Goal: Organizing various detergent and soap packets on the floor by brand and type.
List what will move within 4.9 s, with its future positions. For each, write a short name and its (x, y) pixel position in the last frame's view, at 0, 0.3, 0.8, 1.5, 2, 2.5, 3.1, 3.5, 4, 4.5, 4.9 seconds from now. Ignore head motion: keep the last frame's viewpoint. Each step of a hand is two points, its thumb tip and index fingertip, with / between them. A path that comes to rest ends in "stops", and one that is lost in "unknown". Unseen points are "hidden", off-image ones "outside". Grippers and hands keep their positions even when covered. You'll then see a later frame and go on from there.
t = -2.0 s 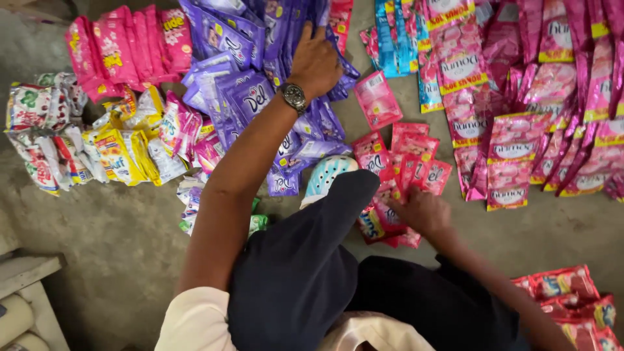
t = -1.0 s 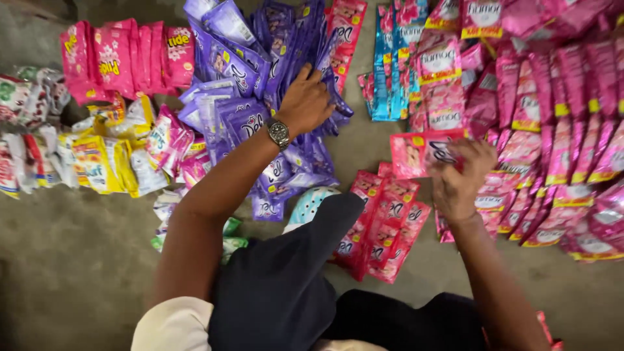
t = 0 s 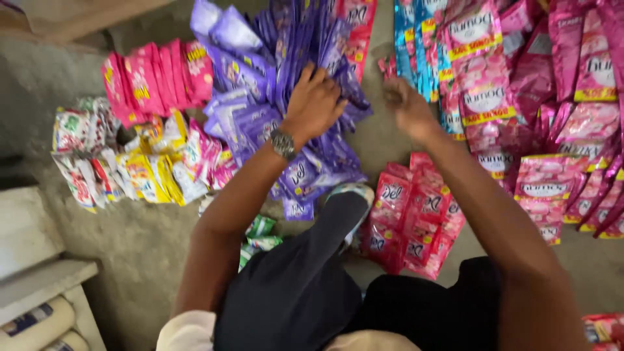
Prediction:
pink Del sachet strip: (358, 29) (358, 29) outside outside outside (428, 249) (418, 204) (419, 185) (424, 180) stops
purple Del sachet strip: hidden hidden hidden (394, 36) (394, 36) (380, 79) (356, 76) (343, 45) (327, 42) (340, 61) (340, 61)
stack of blue Downy sachets: (416, 47) (416, 47) (416, 47) (416, 47) (416, 47) (416, 47) (416, 47) (416, 47) (416, 47) (428, 36) (409, 35)
blue Downy twin sachet: (451, 112) (451, 112) (451, 112) (451, 112) (451, 112) (451, 112) (451, 112) (451, 112) (451, 112) (452, 120) (430, 115)
left hand: (346, 104)/(334, 96) (348, 103)/(335, 94) (348, 102)/(338, 92) (351, 100)/(343, 91) (354, 94)/(343, 87) (378, 93)/(375, 70) (385, 84)/(403, 41) (376, 85)/(369, 70) (389, 72)/(380, 70) (440, 51)/(428, 54) (428, 61)/(415, 31)
right hand: (388, 105)/(387, 89) (361, 58)/(376, 52) (364, 44)/(362, 43) (368, 32)/(379, 40) outside (426, 239)/(428, 225) (417, 234)/(417, 226) (440, 216)/(454, 214) (411, 155)/(426, 130) (447, 125)/(492, 94) (431, 137)/(447, 97)

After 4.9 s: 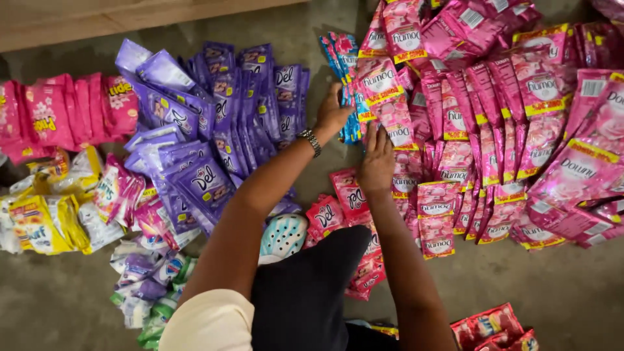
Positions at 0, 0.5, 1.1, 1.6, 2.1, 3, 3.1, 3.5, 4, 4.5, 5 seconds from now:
stack of blue Downy sachets: (346, 83) (344, 107) (329, 101) (341, 102) (339, 105) (363, 122) stops
blue Downy twin sachet: (371, 132) (422, 120) (357, 103) (370, 111) stops
long blue Downy sachet strip: hidden (389, 142) (385, 127) (382, 117) (405, 128) (363, 153) (360, 151) (382, 153) (332, 255) (361, 183) (391, 180)
pink Downy sachet strip: (388, 102) (388, 102) (388, 102) (402, 103) (415, 117) stops
left hand: (353, 106)/(342, 87) (329, 119)/(326, 107) (352, 118)/(337, 107) (344, 131)/(322, 107) (346, 133)/(325, 106) (365, 117)/(370, 117) (364, 131)/(372, 120) (377, 164)/(389, 141) (405, 261)/(402, 251) (408, 262)/(410, 249) (386, 183)/(369, 117)
right hand: (367, 156)/(376, 123) (427, 148)/(430, 115) (364, 142)/(360, 127) (384, 133)/(391, 120) (412, 124)/(410, 118) (339, 197)/(337, 193) (355, 191)/(352, 185) (368, 174)/(384, 123) (367, 153)/(399, 120) (403, 148)/(408, 134) (392, 175)/(396, 159)

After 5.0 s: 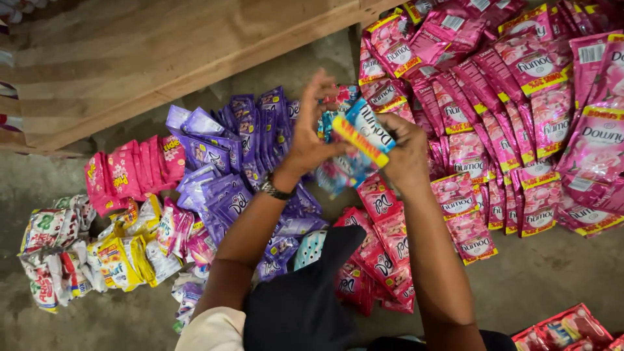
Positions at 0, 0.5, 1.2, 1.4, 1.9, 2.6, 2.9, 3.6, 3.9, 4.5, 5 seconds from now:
long blue Downy sachet strip: hidden (305, 150) (259, 169) (276, 151) (294, 156) (330, 120) (339, 119) (318, 140) (251, 164) stops
single blue Downy sachet: hidden hidden hidden hidden hidden hidden hidden (394, 171) (382, 170) (360, 166) (384, 149)
pink Downy sachet strip: (388, 100) (388, 100) (388, 100) (388, 100) (388, 100) (388, 100) (388, 100) (391, 110) (306, 125) stops
left hand: (354, 148)/(328, 85) (290, 154)/(281, 133) (212, 165)/(216, 147) (226, 133)/(231, 116) (248, 146)/(264, 136) (310, 101)/(308, 95) (315, 105)/(302, 87) (330, 151)/(321, 122) (333, 174)/(328, 139) (364, 172)/(350, 142) (382, 138)/(387, 130)
right hand: (359, 140)/(361, 124) (358, 176)/(352, 114) (341, 139)/(336, 134) (314, 150)/(307, 140) (299, 140)/(292, 134) (373, 118)/(358, 116) (348, 130)/(370, 113) (392, 139)/(398, 123) (374, 193)/(369, 181) (403, 212)/(402, 183) (390, 187)/(382, 176)

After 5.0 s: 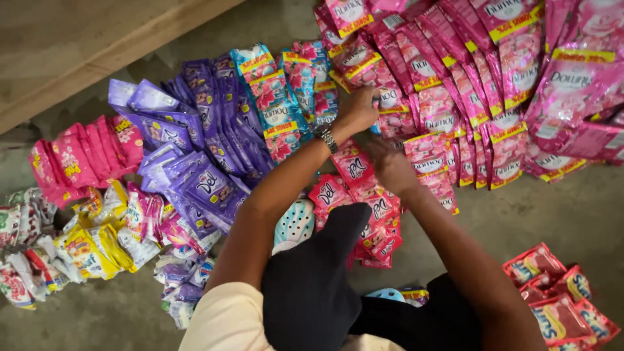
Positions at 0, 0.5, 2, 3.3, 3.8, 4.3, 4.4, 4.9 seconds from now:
single blue Downy sachet: (374, 117) (296, 121) (493, 67) (493, 67) hidden hidden hidden hidden
pile of pink Downy sachets: (473, 86) (473, 86) outside hidden hidden hidden hidden hidden
left hand: (374, 104)/(379, 96) (265, 120)/(277, 109) (600, 149)/outside (431, 332)/(441, 311) outside outside/(479, 332) outside/(495, 336) outside
right hand: (379, 156)/(372, 144) (333, 149)/(326, 134) (560, 169)/(621, 161) outside outside outside outside outside

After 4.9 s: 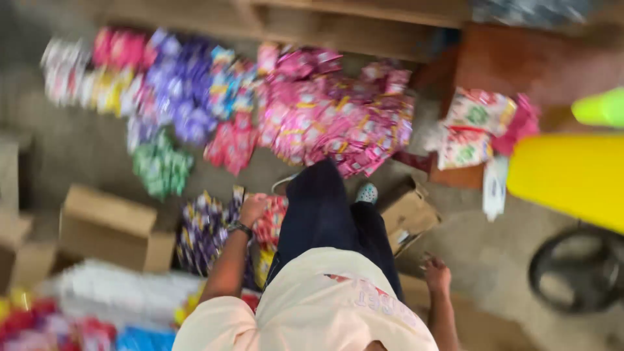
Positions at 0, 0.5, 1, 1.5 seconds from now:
left hand: (271, 199)/(269, 195) (311, 227)/(307, 222) (302, 199)/(297, 195) (309, 211)/(302, 210)
right hand: (428, 258)/(429, 254) (429, 225)/(428, 220) (425, 193)/(424, 189) (383, 162)/(387, 163)

